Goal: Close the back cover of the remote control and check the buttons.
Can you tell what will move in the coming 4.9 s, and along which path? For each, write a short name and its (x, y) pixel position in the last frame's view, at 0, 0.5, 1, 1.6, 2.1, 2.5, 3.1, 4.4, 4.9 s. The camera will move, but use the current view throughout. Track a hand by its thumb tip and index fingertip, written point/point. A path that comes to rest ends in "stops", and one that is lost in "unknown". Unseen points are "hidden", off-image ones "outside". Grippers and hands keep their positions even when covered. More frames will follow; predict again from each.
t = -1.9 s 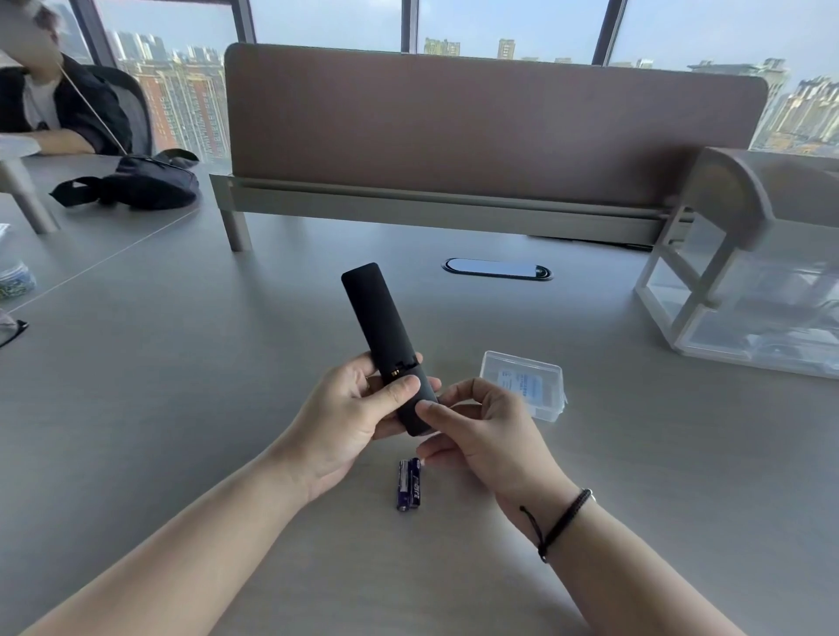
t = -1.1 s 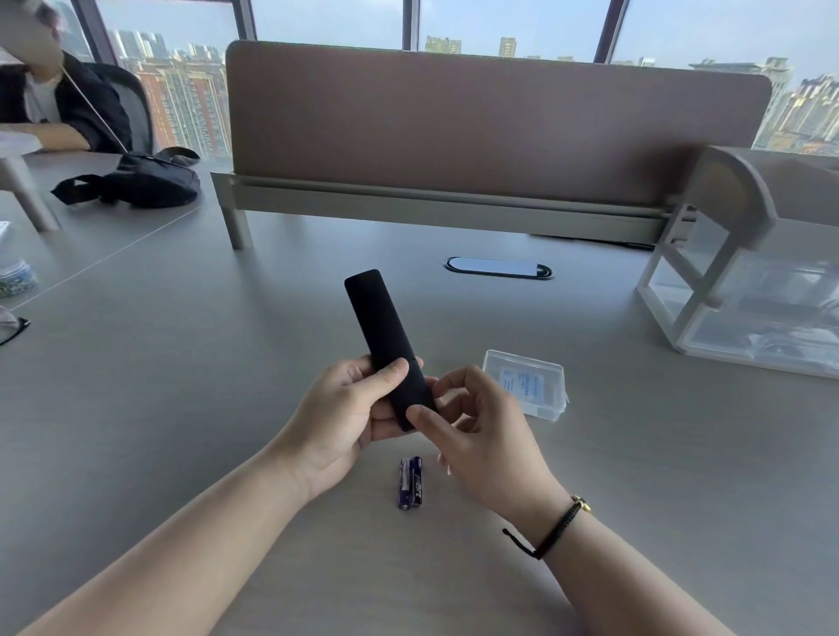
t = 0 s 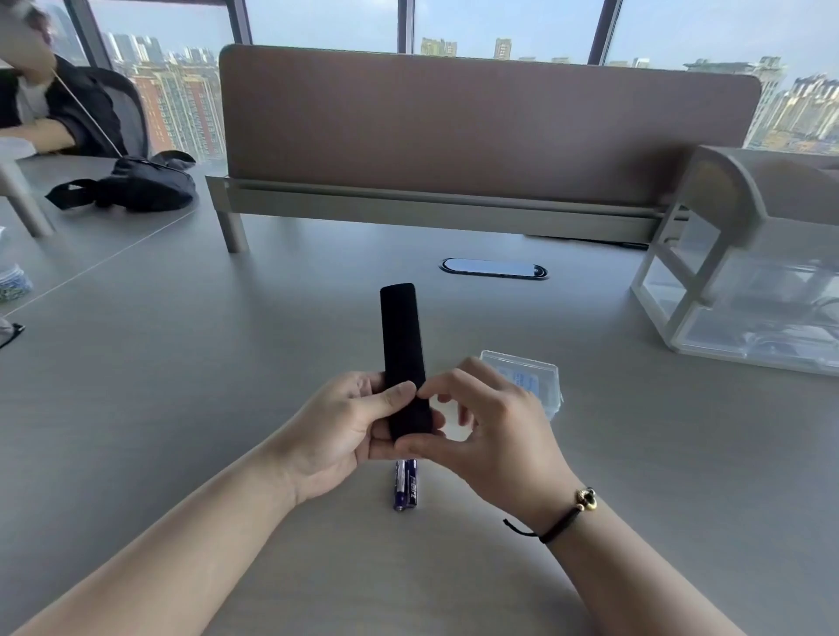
black remote control: (406, 362) (447, 372) (442, 385) (428, 404) (429, 419) (426, 419) (419, 423) (411, 424) (361, 388)
left hand: (416, 387)/(437, 399) (416, 364)/(452, 361) (408, 375)/(429, 380) (414, 380)/(432, 397) (415, 393)/(421, 415) (413, 388)/(418, 417) (415, 384)/(414, 411) (401, 367)/(405, 402) (367, 338)/(375, 370)
right hand: (399, 439)/(419, 398) (431, 377)/(420, 392) (439, 392)/(412, 391) (426, 409)/(403, 418) (423, 408)/(401, 431) (420, 410)/(398, 435) (413, 429)/(388, 446) (418, 386)/(394, 440) (483, 386)/(505, 348)

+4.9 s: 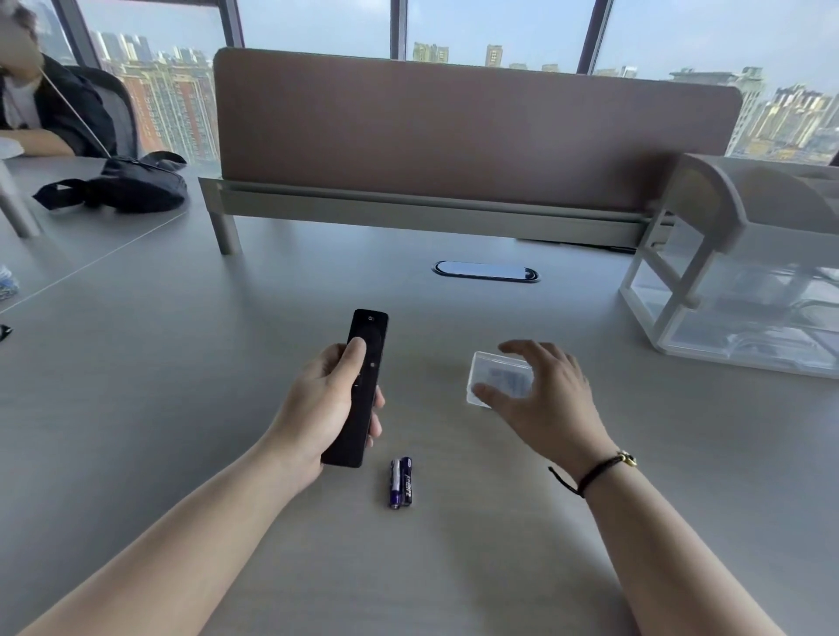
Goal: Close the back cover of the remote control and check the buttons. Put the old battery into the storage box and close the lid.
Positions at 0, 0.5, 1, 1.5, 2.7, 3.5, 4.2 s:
black remote control: (357, 388) (314, 390) (315, 407) stops
pair of dark blue batteries: (400, 483) (400, 483) (400, 483) hidden (390, 383) (404, 412) (449, 448)
small clear plastic box with hinged lid: (505, 380) (501, 384) (496, 383) (476, 387) (451, 380) (485, 412) (448, 411)
left hand: (362, 339)/(370, 370) (340, 384)/(302, 336) (432, 403)/(367, 402) (422, 466)/(411, 458) (445, 375)/(431, 384) (468, 460)/(458, 386) (490, 470)/(476, 431)
right hand: (477, 387)/(497, 349) (477, 404)/(490, 358) (474, 401)/(484, 353) (460, 406)/(467, 356) (450, 382)/(438, 374) (503, 347)/(495, 361) (468, 367)/(462, 390)

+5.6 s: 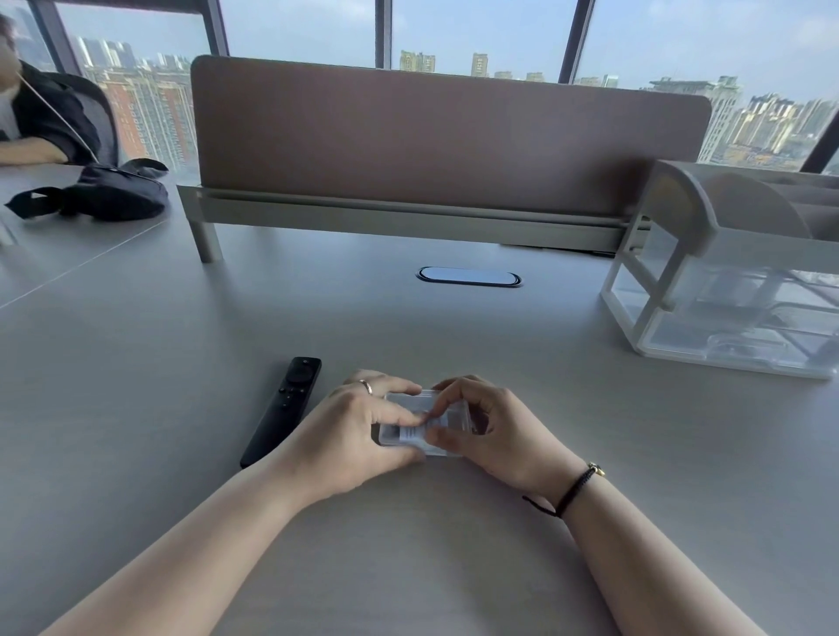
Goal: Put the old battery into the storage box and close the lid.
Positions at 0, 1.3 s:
small clear plastic box with hinged lid: (423, 422) (445, 374)
left hand: (423, 453)/(435, 420) (303, 350)/(298, 369)
right hand: (425, 436)/(432, 418) (446, 396)/(450, 348)

